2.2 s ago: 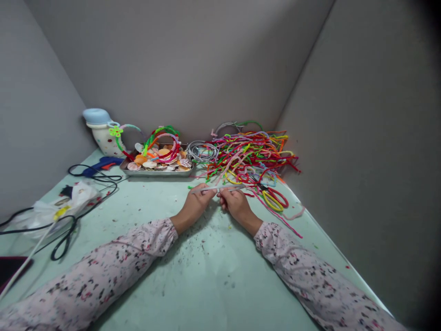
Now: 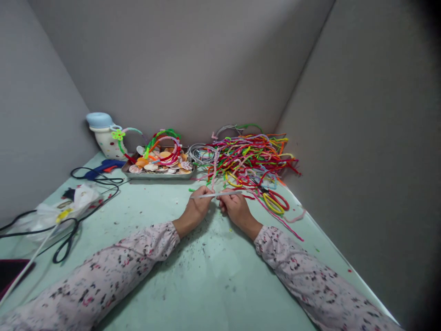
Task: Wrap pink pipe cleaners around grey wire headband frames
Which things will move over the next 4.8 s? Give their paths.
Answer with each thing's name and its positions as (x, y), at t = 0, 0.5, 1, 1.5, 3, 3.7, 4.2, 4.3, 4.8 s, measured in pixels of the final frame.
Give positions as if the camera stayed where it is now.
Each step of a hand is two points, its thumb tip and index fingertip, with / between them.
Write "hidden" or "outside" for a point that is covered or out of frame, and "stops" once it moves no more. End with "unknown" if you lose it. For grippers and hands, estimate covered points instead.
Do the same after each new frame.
grey wire headband frame: (219, 194) (219, 193) (219, 193) (220, 194) (221, 200) (222, 199) (222, 199) (222, 198) (222, 206)
pale pink pipe cleaner: (214, 173) (214, 172) (216, 172) (215, 170) (220, 168) (220, 169) (223, 174) (223, 174) (221, 170)
left hand: (213, 193)/(212, 199) (214, 193)/(212, 200) (215, 193)/(214, 200) (216, 191)/(212, 198) (216, 192)/(219, 189) stops
right hand: (222, 194)/(218, 201) (222, 195)/(219, 201) (224, 194)/(219, 201) (224, 190)/(224, 201) (227, 187)/(224, 196) stops

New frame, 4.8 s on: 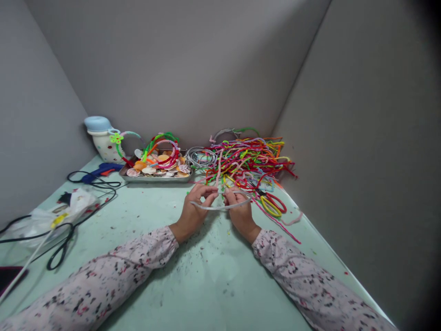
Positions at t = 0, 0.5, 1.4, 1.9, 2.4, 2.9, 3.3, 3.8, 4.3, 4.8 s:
grey wire headband frame: (220, 209) (220, 210) (220, 214) (219, 216) (219, 220) (214, 197) (214, 192) (203, 170) (213, 173) (217, 170)
pale pink pipe cleaner: (219, 173) (218, 173) (224, 181) (220, 183) (221, 194) (220, 199) (220, 196) (214, 193) (224, 200) (225, 214)
left hand: (217, 194)/(219, 191) (218, 196)/(218, 191) (216, 194)/(218, 193) (216, 194)/(217, 192) (215, 194)/(215, 195) (213, 191)/(212, 195) (214, 192)/(214, 194) (205, 183)/(203, 188) (206, 186)/(204, 191) (216, 199)/(215, 203)
right hand: (227, 189)/(226, 200) (227, 189)/(225, 200) (228, 191)/(225, 200) (227, 191)/(224, 200) (227, 191)/(224, 201) (227, 191)/(223, 191) (228, 189)/(223, 190) (227, 190)/(221, 189) (228, 194)/(220, 204) (223, 193)/(223, 205)

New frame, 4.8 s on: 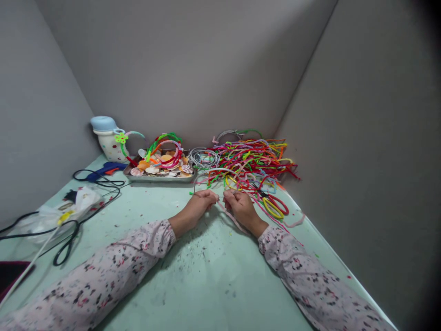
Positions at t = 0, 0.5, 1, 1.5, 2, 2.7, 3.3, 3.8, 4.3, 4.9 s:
grey wire headband frame: (219, 170) (222, 178) (221, 178) (222, 179) (221, 184) (221, 183) (222, 191) stops

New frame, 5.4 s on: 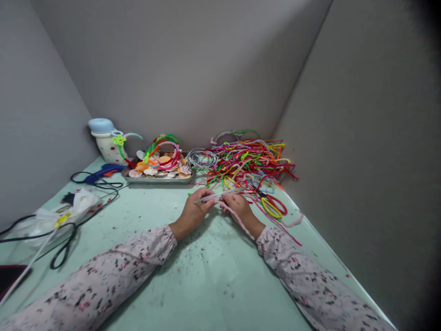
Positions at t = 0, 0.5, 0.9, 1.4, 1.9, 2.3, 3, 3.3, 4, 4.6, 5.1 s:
pale pink pipe cleaner: (234, 214) (238, 211) (234, 203) (230, 197) (221, 203) (228, 196) (231, 194) (228, 197) (223, 192) (221, 191) (218, 187)
right hand: (223, 193)/(221, 206) (224, 194)/(222, 208) (223, 198)/(221, 208) (223, 197)/(220, 207) (220, 201)/(215, 203) (222, 194)/(219, 203) (223, 196)/(219, 205) (221, 202)/(217, 205) (221, 202)/(218, 208) (221, 202)/(218, 209) (220, 198)/(218, 194)

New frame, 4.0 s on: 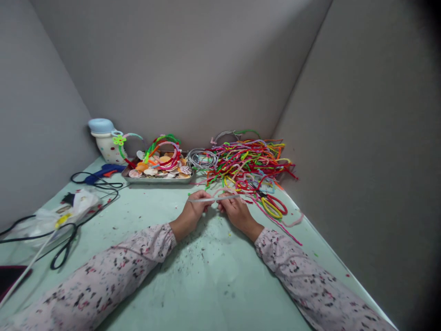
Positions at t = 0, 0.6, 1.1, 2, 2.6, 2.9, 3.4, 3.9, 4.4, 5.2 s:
pale pink pipe cleaner: (223, 191) (221, 190) (218, 187) (222, 181) (222, 178) stops
left hand: (214, 200)/(210, 202) (215, 199)/(211, 203) (213, 198)/(212, 204) (214, 196)/(210, 206) (213, 198)/(210, 203) (215, 196)/(212, 203) (213, 197)/(210, 203) (215, 196)/(214, 200) (218, 198)/(216, 195) (218, 197)/(218, 193)
right hand: (221, 201)/(218, 208) (221, 201)/(218, 208) (220, 197)/(218, 193) (223, 194)/(224, 206) (223, 197)/(222, 206) (225, 195)/(223, 205) (225, 197)/(222, 206) (225, 195)/(224, 205) stops

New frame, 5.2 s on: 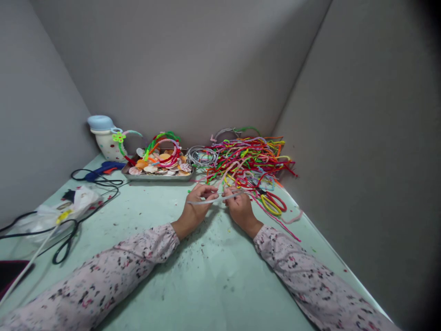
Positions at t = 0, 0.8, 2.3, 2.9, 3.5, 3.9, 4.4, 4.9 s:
pale pink pipe cleaner: (224, 176) (224, 185) (220, 202) (220, 205) (220, 204) (224, 215) (222, 210) (228, 218)
left hand: (218, 195)/(218, 191) (218, 194)/(219, 192) (216, 194)/(216, 195) (214, 195)/(215, 198) stops

